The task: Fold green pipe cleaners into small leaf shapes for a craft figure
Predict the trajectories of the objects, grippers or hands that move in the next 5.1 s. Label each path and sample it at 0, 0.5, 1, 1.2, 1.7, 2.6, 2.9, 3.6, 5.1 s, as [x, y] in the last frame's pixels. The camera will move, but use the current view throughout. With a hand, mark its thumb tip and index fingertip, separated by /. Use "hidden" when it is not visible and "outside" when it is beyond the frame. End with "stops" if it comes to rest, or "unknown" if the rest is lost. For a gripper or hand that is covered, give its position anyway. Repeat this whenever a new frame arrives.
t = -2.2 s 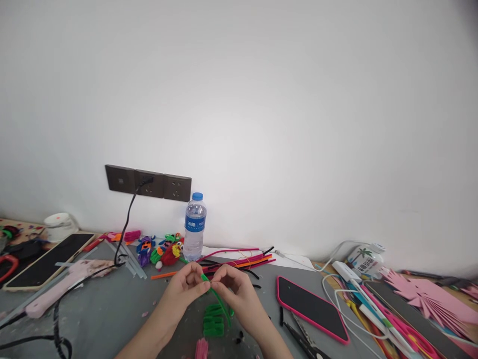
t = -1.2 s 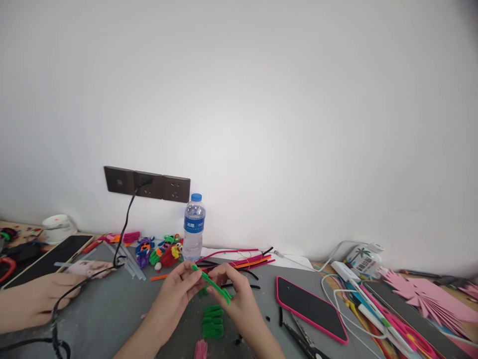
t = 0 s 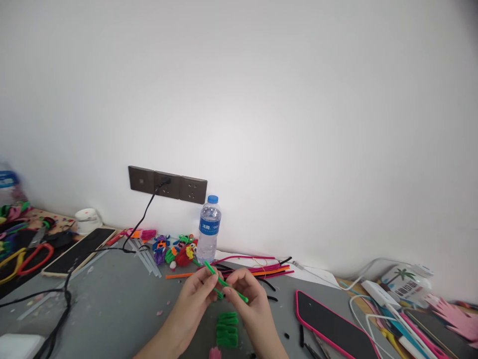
green pipe cleaner: [225, 284] [224, 284] [231, 307] [233, 307] [231, 292] [229, 290] [228, 289] [231, 294] [223, 284]
left hand: [219, 273]/[220, 279] [217, 271]/[211, 269] [234, 321]/[220, 299] [234, 311]/[226, 301] [230, 298]/[226, 320] [229, 297]/[232, 306] [228, 293]/[225, 301] [230, 294]/[228, 306] [220, 285]/[219, 298]
right hand: [226, 286]/[229, 287] [235, 279]/[235, 283] [234, 296]/[234, 297] [236, 290]/[238, 291] [234, 282]/[238, 283] [233, 284]/[238, 287] [230, 285]/[233, 290] [235, 284]/[233, 294] [226, 285]/[224, 285]

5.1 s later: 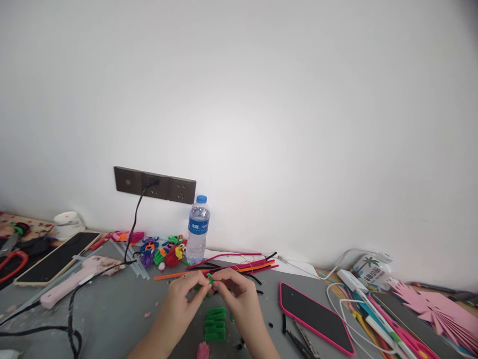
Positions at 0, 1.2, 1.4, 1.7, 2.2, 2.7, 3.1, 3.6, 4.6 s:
green pipe cleaner: [211, 281] [209, 286] [212, 287] [187, 268] [188, 271] [201, 276] [203, 276] [208, 276] [210, 277]
folded green pipe cleaner: hidden hidden hidden [204, 290] [203, 281] [209, 273] [209, 273] [212, 272] [211, 295]
left hand: [208, 282]/[207, 295] [211, 285]/[211, 290] [210, 285]/[211, 293] [196, 269]/[196, 272] [196, 270]/[194, 274] [210, 281]/[209, 283] [213, 282]/[209, 284] [207, 271]/[211, 279] [212, 279]/[207, 281]
right hand: [213, 281]/[212, 282] [218, 279]/[215, 286] [218, 280]/[215, 286] [213, 282]/[209, 285] [208, 293]/[200, 293] [212, 278]/[213, 280] [209, 281]/[210, 283] [212, 278]/[213, 281] [215, 277]/[217, 282]

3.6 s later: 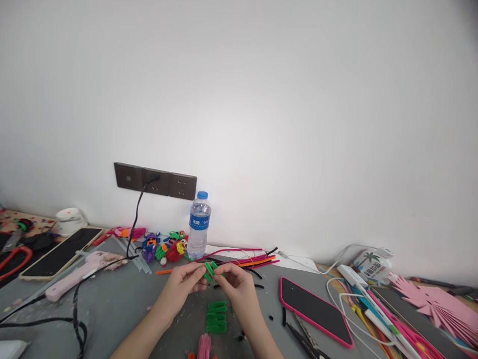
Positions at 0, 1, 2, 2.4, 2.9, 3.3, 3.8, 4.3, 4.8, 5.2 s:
green pipe cleaner: [209, 270] [212, 271] [208, 275] [214, 280] [212, 282] [214, 288] [211, 284] [214, 286] [210, 282] [209, 279]
folded green pipe cleaner: [213, 266] [212, 291] stops
folded green pipe cleaner: [217, 307] [217, 307] [217, 307] [217, 307] [217, 307] [216, 309] [217, 300] [224, 277] [215, 278] [214, 278]
left hand: [208, 266]/[212, 273] [213, 273]/[208, 276] [212, 274]/[209, 273] [215, 277]/[212, 277] [211, 278]/[205, 281] [210, 289]/[205, 291] [211, 285]/[206, 284] [214, 283]/[209, 284] [218, 287]/[211, 279] [217, 282]/[211, 276]
right hand: [214, 273]/[215, 275] [216, 272]/[218, 276] [213, 276]/[214, 277] [215, 279]/[218, 280] [223, 306]/[219, 303] [229, 321]/[225, 307] [235, 309]/[226, 301] [232, 280]/[234, 278] [219, 283]/[223, 281] [216, 285]/[222, 282]

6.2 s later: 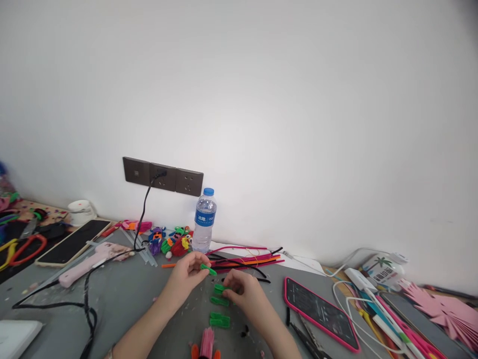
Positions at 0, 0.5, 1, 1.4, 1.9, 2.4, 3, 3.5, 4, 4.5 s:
green pipe cleaner: [208, 269] [214, 273] [217, 278] [215, 281] [218, 291] [222, 306] [221, 311] stops
folded green pipe cleaner: [220, 301] [217, 301] [234, 271] [227, 285] [247, 282] [243, 278] [246, 285] [257, 289] [261, 282] [266, 295]
short bent green pipe cleaner: [240, 297] [240, 297] [240, 297] [240, 297] [240, 297] [240, 297] [240, 297] [247, 291] [253, 290] [255, 290]
left hand: [210, 269]/[208, 267] [213, 270]/[209, 272] [216, 271]/[213, 272] [220, 280]/[217, 281] [225, 291]/[218, 289] [223, 299]/[218, 301] [223, 288]/[226, 294] [224, 298]/[227, 302] [223, 297]/[226, 304] [222, 299]/[226, 307]
right hand: [229, 296]/[226, 290] [228, 300]/[225, 299] [236, 275]/[236, 279] [226, 280]/[226, 287] [243, 287]/[243, 290] [247, 282]/[244, 281] [254, 292]/[239, 285] [262, 296]/[257, 292] [274, 284]/[262, 278] [280, 294]/[265, 288]

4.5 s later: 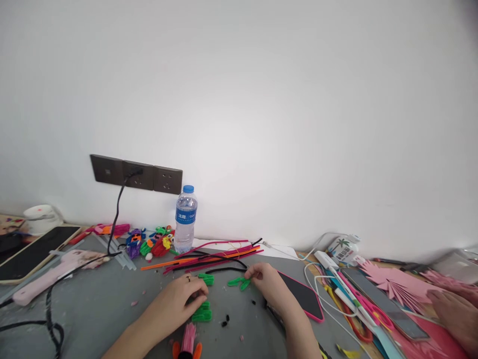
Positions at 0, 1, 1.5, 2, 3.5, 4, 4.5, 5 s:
folded green pipe cleaner: [245, 284] [245, 277] [246, 281] [241, 283] [234, 288] hidden hidden hidden
short bent green pipe cleaner: [235, 282] [235, 282] [235, 282] [236, 288] [231, 295] hidden hidden hidden
left hand: [203, 294]/[208, 301] [204, 293]/[208, 301] [204, 292]/[207, 300] [204, 290]/[207, 298] [193, 271]/[199, 265] [195, 274]/[197, 277] [201, 279]/[204, 276] [204, 282]/[204, 280]
right hand: [258, 282]/[245, 278] [256, 284]/[249, 282] [257, 280]/[246, 278] [248, 292]/[236, 283] unknown

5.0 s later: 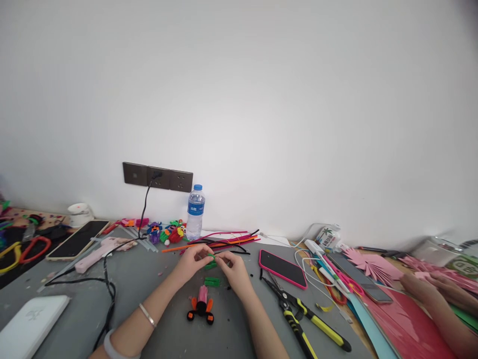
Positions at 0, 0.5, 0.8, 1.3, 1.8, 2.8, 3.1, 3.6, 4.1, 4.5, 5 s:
pink hot glue gun: [100, 251] [100, 251] [100, 251] [100, 251] [100, 251] [100, 251] [100, 251] [100, 251] [100, 251] [100, 251] [84, 257]
left hand: [214, 256]/[213, 256] [212, 253]/[208, 254] [212, 252]/[209, 253] [211, 252]/[209, 253] [211, 254]/[210, 254] [211, 253]/[209, 254] [211, 253]/[210, 254] [205, 245]/[206, 243] unknown
right hand: [217, 257]/[214, 259] [221, 253]/[221, 252] [220, 254]/[221, 253] [221, 252]/[222, 253] [222, 254]/[221, 255] [222, 254]/[220, 254] [221, 254]/[219, 255] [206, 252]/[199, 252] [67, 290]/[63, 277] [77, 265]/[83, 262] [87, 264]/[81, 257]

